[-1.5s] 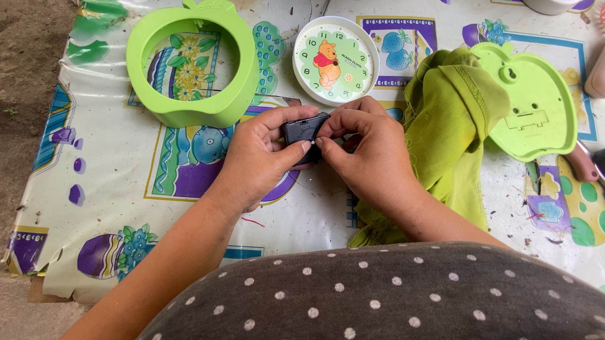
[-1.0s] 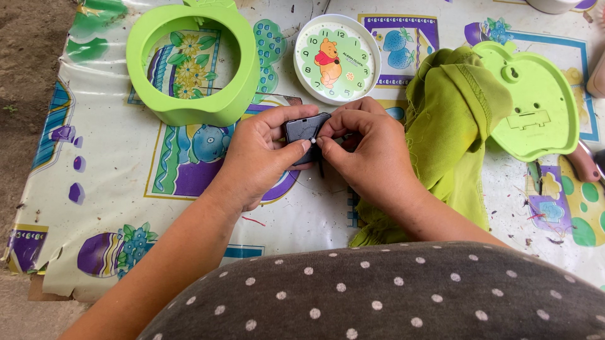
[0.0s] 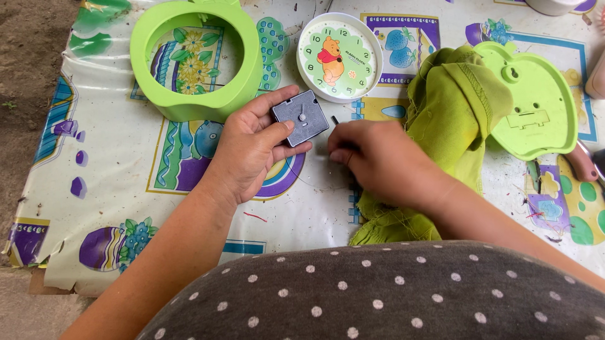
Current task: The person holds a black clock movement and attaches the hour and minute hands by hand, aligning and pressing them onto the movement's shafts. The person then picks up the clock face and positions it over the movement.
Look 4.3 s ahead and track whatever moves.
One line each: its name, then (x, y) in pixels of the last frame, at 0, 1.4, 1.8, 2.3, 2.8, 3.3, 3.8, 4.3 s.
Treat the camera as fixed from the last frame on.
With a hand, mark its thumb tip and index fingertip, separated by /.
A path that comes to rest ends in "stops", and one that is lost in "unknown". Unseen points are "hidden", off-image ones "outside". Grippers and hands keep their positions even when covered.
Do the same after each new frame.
black square clock movement: (301, 118) (306, 129) (307, 132) (306, 133) (306, 132) (307, 133) (308, 136) (307, 138)
short black hour hand: (335, 120) (327, 109) (318, 132) (316, 134) (317, 133) (318, 134) (318, 137) (317, 139)
left hand: (289, 123)/(297, 91) (301, 131)/(309, 100) (304, 135)/(314, 104) (303, 137)/(313, 106) (303, 135)/(313, 105) (304, 136)/(313, 105) (305, 137)/(314, 108) (305, 140)/(315, 111)
right hand: (337, 158)/(334, 154) (328, 123)/(330, 106) (316, 137)/(329, 115) (315, 138)/(331, 117) (314, 136)/(328, 116) (315, 139)/(328, 119) (317, 138)/(331, 120) (315, 139)/(333, 124)

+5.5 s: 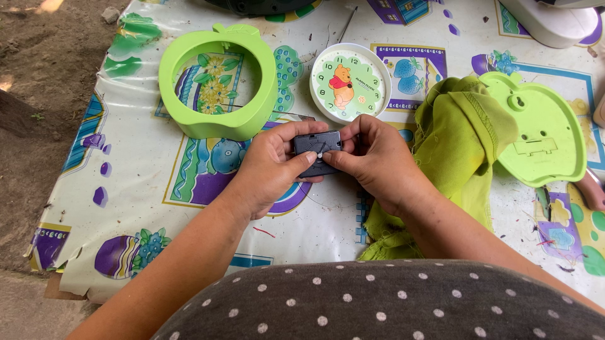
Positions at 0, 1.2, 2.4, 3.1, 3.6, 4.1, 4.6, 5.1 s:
black square clock movement: (318, 154) (321, 153) (321, 130) (326, 135) (325, 135) (319, 133) (323, 140) (326, 146)
left hand: (315, 157)/(325, 128) (318, 154)/(329, 128) (312, 140)/(312, 105) (315, 144)/(321, 113) (315, 142)/(317, 112) (308, 131)/(309, 113) (315, 138)/(315, 119) (319, 145)/(319, 127)
right hand: (326, 158)/(339, 142) (330, 155)/(345, 141) (353, 130)/(341, 129) (345, 141)/(333, 142) (348, 141)/(335, 136) (341, 135)/(335, 127) (333, 144)/(336, 146) (333, 150)/(342, 152)

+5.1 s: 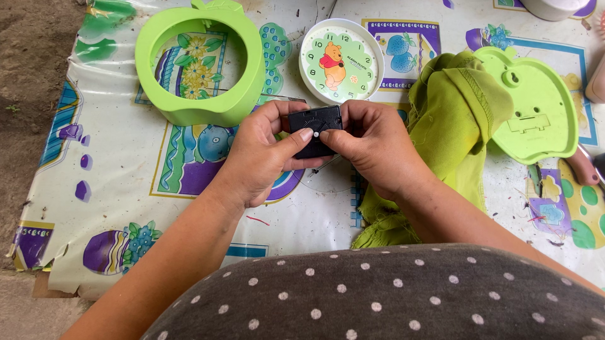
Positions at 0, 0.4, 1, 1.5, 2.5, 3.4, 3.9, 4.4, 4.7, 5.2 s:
black square clock movement: (316, 131) (315, 132) (313, 134) (313, 118) (315, 122) (306, 109) (301, 104) (298, 102) (302, 107) (306, 108)
short black hour hand: hidden hidden hidden hidden hidden hidden hidden hidden (364, 91) (322, 112)
left hand: (308, 131)/(307, 111) (307, 131)/(306, 110) (307, 134)/(305, 111) (304, 132)/(300, 95) (306, 137)/(300, 103) (287, 115)/(300, 92) (274, 108)/(296, 110) (276, 106)/(298, 101) (289, 115)/(281, 89) (299, 121)/(286, 90)
right hand: (323, 136)/(332, 137) (323, 135)/(328, 138) (320, 137)/(326, 139) (322, 140)/(323, 121) (325, 142)/(335, 123) (329, 117)/(324, 124) (325, 109)/(320, 120) (321, 106)/(318, 115) (367, 93)/(367, 67) (322, 119)/(326, 114)

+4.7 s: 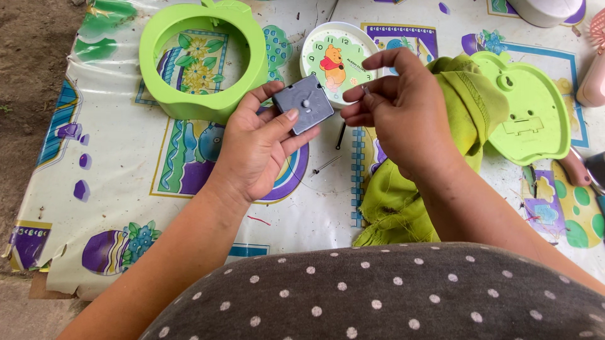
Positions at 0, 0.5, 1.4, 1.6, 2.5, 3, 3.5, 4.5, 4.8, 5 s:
black square clock movement: (303, 105) (308, 106) (307, 106) (307, 107) (306, 108) (308, 112) (310, 115) (317, 130) stops
short black hour hand: (365, 91) (323, 110) (320, 111) (320, 111) (318, 117) hidden hidden hidden hidden hidden
left hand: (291, 113)/(283, 87) (301, 119)/(288, 88) (302, 120)/(286, 92) (303, 120)/(287, 92) (302, 116)/(283, 100) (305, 121)/(297, 79) (307, 123)/(303, 86) (310, 132)/(316, 103) (312, 137)/(318, 107) (313, 138)/(317, 108)
right hand: (368, 93)/(368, 67) (323, 117)/(328, 113) (328, 111)/(331, 108) (328, 113)/(330, 113) (319, 118)/(329, 123) (316, 122)/(324, 90) (319, 124)/(330, 98) (323, 133)/(327, 109) (324, 137)/(334, 116) (324, 138)/(334, 116)

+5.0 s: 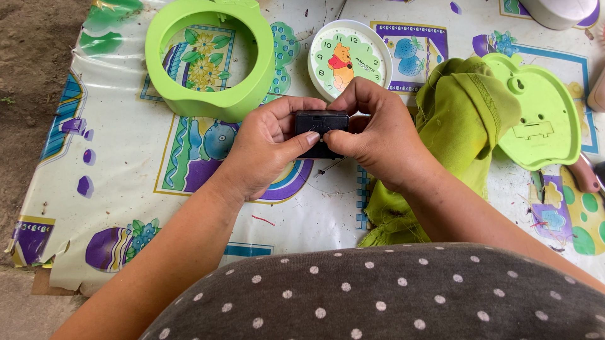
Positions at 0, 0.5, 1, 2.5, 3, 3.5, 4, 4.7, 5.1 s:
black square clock movement: (321, 133) (320, 134) (321, 136) (329, 101) (324, 103) (323, 105) (321, 106) (317, 96) (319, 99)
short black hour hand: hidden hidden hidden (341, 123) (337, 122) (335, 123) (331, 124) (326, 93) (329, 93)
left hand: (316, 137)/(321, 107) (314, 136)/(323, 108) (315, 139)/(323, 109) (325, 122)/(332, 64) (319, 115)/(322, 65) (317, 116)/(320, 69) (315, 116)/(317, 72) (302, 98)/(309, 81) (309, 98)/(314, 84)
right hand: (328, 138)/(338, 116) (328, 134)/(337, 116) (327, 138)/(337, 122) (346, 106)/(336, 65) (341, 109)/(335, 65) (339, 110)/(331, 68) (334, 112)/(328, 73) (327, 96)/(330, 74) (331, 94)/(332, 85)

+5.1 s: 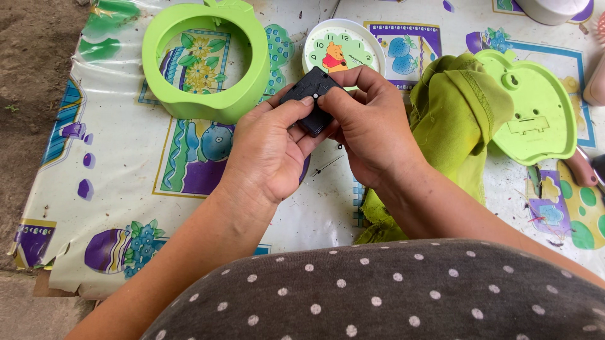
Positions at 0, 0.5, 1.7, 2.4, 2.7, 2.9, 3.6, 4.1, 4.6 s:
black square clock movement: (313, 99) (314, 100) (319, 78) (322, 73) (322, 76) (322, 78) (327, 72) (329, 73) (329, 82)
short black hour hand: (322, 93) hidden (331, 63) (336, 57) (338, 62) (338, 66) (345, 69) (347, 76) (343, 77)
left hand: (303, 98)/(309, 84) (305, 99)/(311, 84) (303, 79)/(302, 53) (306, 77)/(308, 44) (308, 79)/(302, 43) (309, 83)/(299, 41) (316, 80)/(303, 20) (316, 84)/(309, 19) (320, 91)/(315, 27)
right hand: (325, 93)/(325, 84) (327, 92)/(331, 83) (330, 71)/(323, 67) (334, 66)/(326, 54) (336, 71)/(326, 57) (331, 75)/(324, 48) (331, 82)/(335, 27) (338, 83)/(341, 39) (333, 90)/(343, 58)

